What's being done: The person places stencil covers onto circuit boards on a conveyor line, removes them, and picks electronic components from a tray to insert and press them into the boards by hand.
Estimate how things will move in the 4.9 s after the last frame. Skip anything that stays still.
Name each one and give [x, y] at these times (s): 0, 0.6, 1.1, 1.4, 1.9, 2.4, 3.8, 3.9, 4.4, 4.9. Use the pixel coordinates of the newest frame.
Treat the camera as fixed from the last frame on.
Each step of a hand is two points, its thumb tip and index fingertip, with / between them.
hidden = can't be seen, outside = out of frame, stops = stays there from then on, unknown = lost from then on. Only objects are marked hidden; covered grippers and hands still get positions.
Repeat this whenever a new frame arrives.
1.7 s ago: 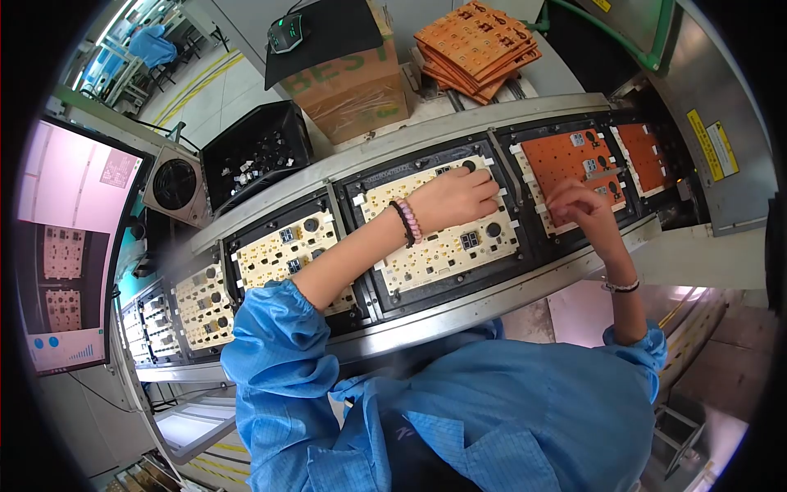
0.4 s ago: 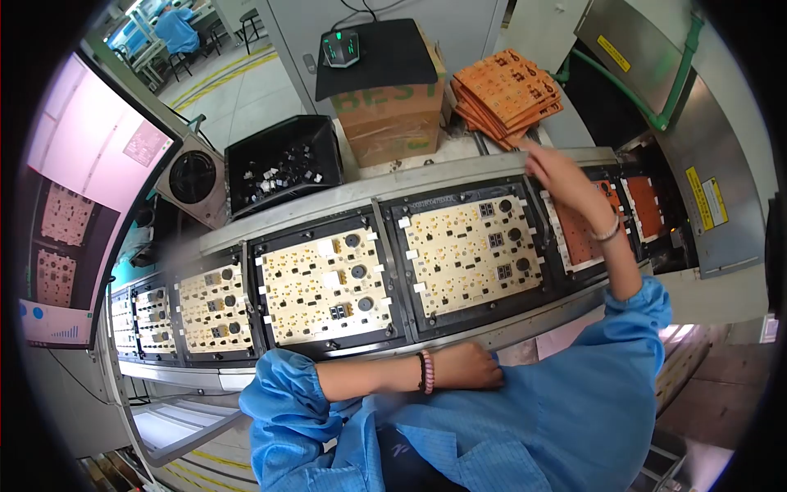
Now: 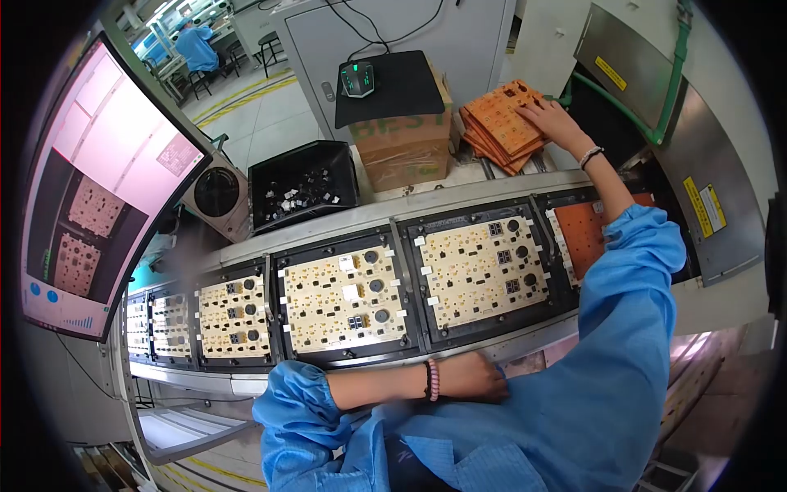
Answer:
orange stencil cover: [507, 114] [501, 243] [488, 263] [487, 264] [475, 272] [405, 292] stops
left hand: [499, 396]/[489, 385] [488, 323]/[506, 299] [485, 323]/[498, 295] [498, 342]/[499, 297] [481, 327]/[482, 289] [389, 317]/[376, 270] [312, 363]/[287, 323] [313, 362]/[287, 323] [378, 354]/[360, 316] [323, 371]/[297, 333]
right hand: [540, 125]/[520, 107] [522, 193]/[514, 193] [504, 228]/[484, 216] [511, 224]/[491, 202] [530, 194]/[535, 191] [484, 270]/[492, 267] [430, 345]/[405, 315] [427, 343]/[403, 314] [375, 302]/[358, 273] [308, 208]/[304, 204]

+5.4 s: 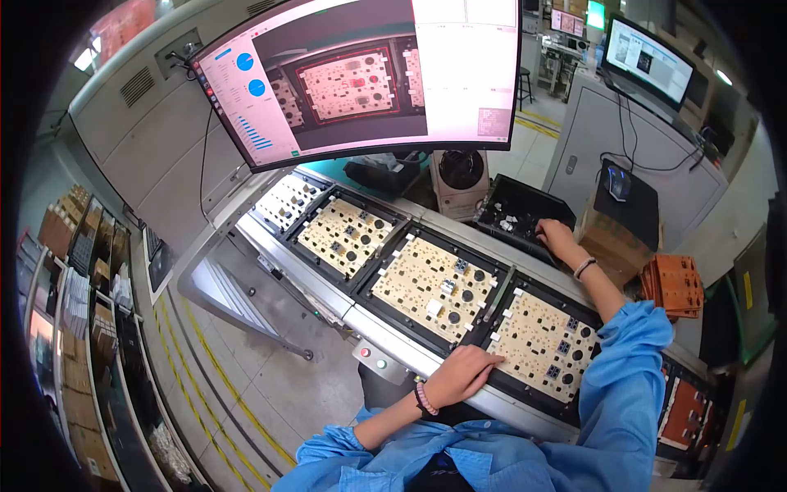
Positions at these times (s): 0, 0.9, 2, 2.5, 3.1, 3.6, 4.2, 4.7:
small black electronic component: hidden [558, 232] [580, 371] hidden hidden hidden hidden hidden
left hand: [486, 370]/[502, 358] [540, 240]/[539, 238] [554, 255]/[557, 250] [566, 335]/[569, 328] [584, 357]/[586, 354] [580, 360]/[585, 362] [593, 361]/[603, 360] [573, 300]/[588, 327]
right hand: [539, 238]/[539, 232] [568, 231]/[556, 231] [584, 370]/[581, 368] [582, 397]/[581, 394] [583, 398]/[580, 394] [591, 387]/[586, 380] [632, 351]/[632, 332] [591, 329]/[585, 312]

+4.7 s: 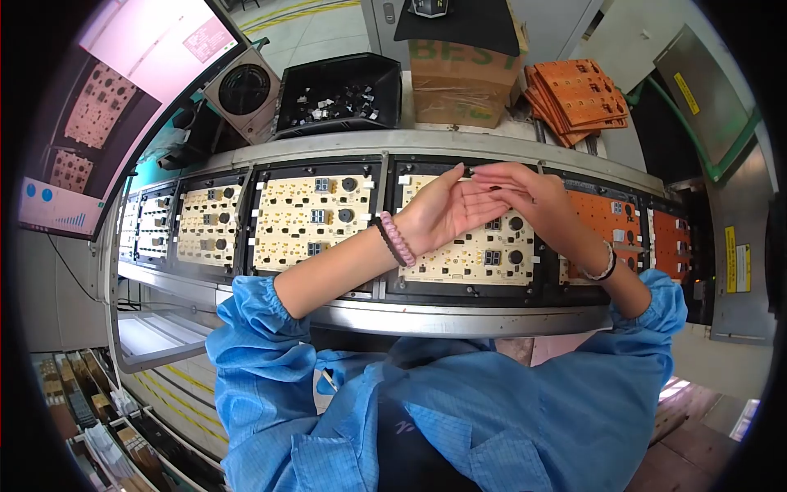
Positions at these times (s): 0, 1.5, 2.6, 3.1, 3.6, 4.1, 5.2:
orange stencil cover: [580, 91] [580, 91] [562, 91] [540, 139] [470, 226] [468, 224] [402, 224]
left hand: [460, 163]/[498, 187] [374, 96]/[409, 101] outside/[310, 488] [418, 295]/[450, 268] [442, 296]/[468, 257] [446, 307]/[468, 257] [289, 212]/[275, 172]
right hand: [499, 193]/[480, 175] [528, 206]/[526, 201] [597, 122]/[572, 79] [586, 107]/[582, 99] [486, 178]/[485, 173] [509, 192]/[493, 169] [423, 207]/[407, 194]

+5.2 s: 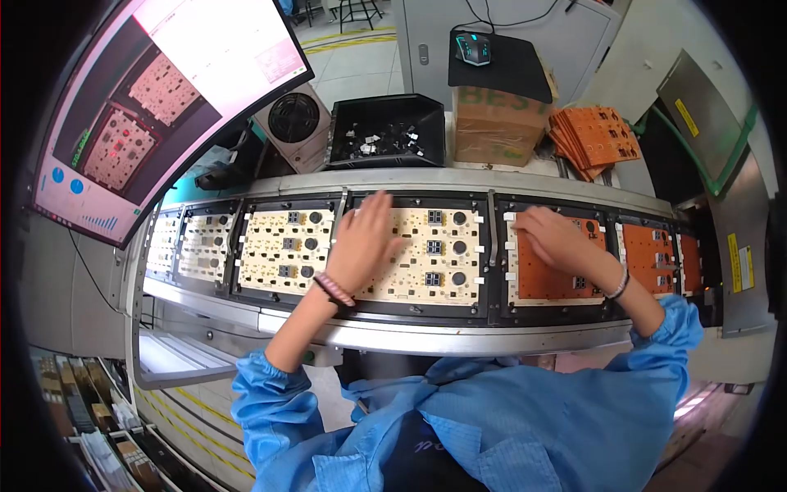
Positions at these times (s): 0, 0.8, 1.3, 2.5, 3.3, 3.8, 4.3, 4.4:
left hand: [403, 241]/[390, 200] [371, 275]/[356, 232] [367, 318]/[359, 268] [421, 321]/[414, 285] [398, 304]/[402, 291] [363, 152]/[361, 152] [360, 142]/[361, 139] [359, 140]/[362, 136]
right hand: [534, 241]/[521, 229] [500, 264]/[483, 250] [495, 303]/[478, 283] [407, 138]/[402, 134] [389, 138]/[392, 138] [472, 195]/[464, 195] [471, 221]/[473, 215] [474, 228]/[474, 221]

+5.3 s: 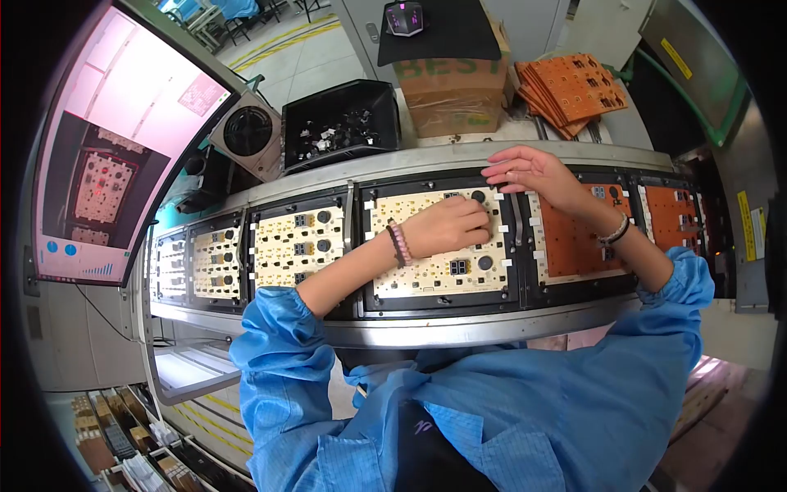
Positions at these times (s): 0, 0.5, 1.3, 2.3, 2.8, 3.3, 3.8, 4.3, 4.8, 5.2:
orange stencil cover: [577, 86] [577, 86] [577, 86] [560, 88] [550, 86] [448, 236] [436, 245] [441, 242] [427, 246] [408, 253]
left hand: [472, 241]/[482, 237] [475, 241]/[490, 236] [442, 252]/[449, 244] outside outside [409, 355]/[422, 325] [422, 312]/[432, 267] unknown
right hand: [510, 170]/[492, 162] [513, 186]/[504, 184] [499, 272]/[495, 271] [581, 116]/[559, 84] [589, 101]/[578, 79] [474, 183]/[470, 175] [465, 204]/[448, 189] [476, 197]/[459, 177] [480, 185]/[484, 179] [390, 230]/[380, 222]

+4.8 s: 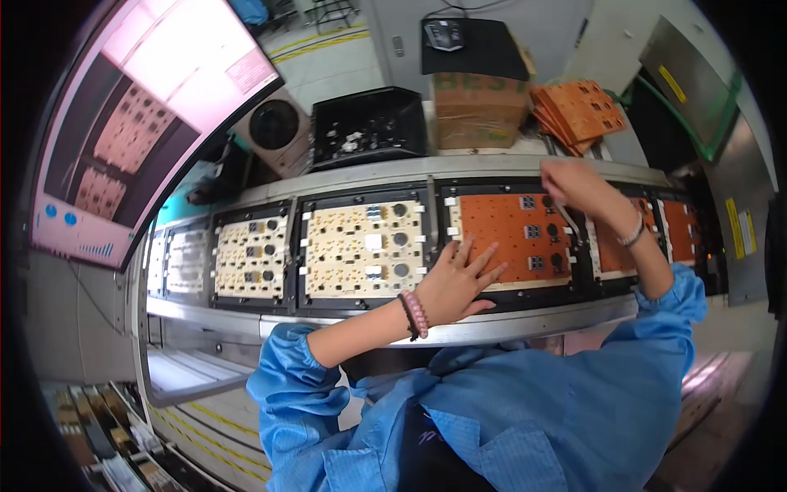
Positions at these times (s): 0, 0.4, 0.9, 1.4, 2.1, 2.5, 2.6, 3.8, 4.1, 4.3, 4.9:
orange stencil cover: [513, 237] [493, 245] stops
small black electronic component: hidden hidden hidden hidden hidden hidden hidden [362, 137] [367, 127] [391, 153] hidden
left hand: [489, 305]/[502, 261] [368, 221]/[375, 199] [369, 223]/[375, 203] [376, 253]/[376, 230] [329, 246]/[317, 219] [328, 259]/[305, 230] [327, 267]/[303, 238] [324, 203]/[315, 181] [354, 149]/[347, 156] [338, 155]/[338, 156] [345, 174]/[348, 169]
right hand: [548, 188]/[551, 183] [475, 222]/[464, 214] [438, 210]/[418, 207] [438, 247]/[418, 236] [412, 193]/[397, 195] [385, 139]/[380, 139] [385, 142]/[381, 141] [365, 138]/[366, 134] [371, 124]/[369, 129] [396, 147]/[391, 154] [414, 214]/[411, 212]

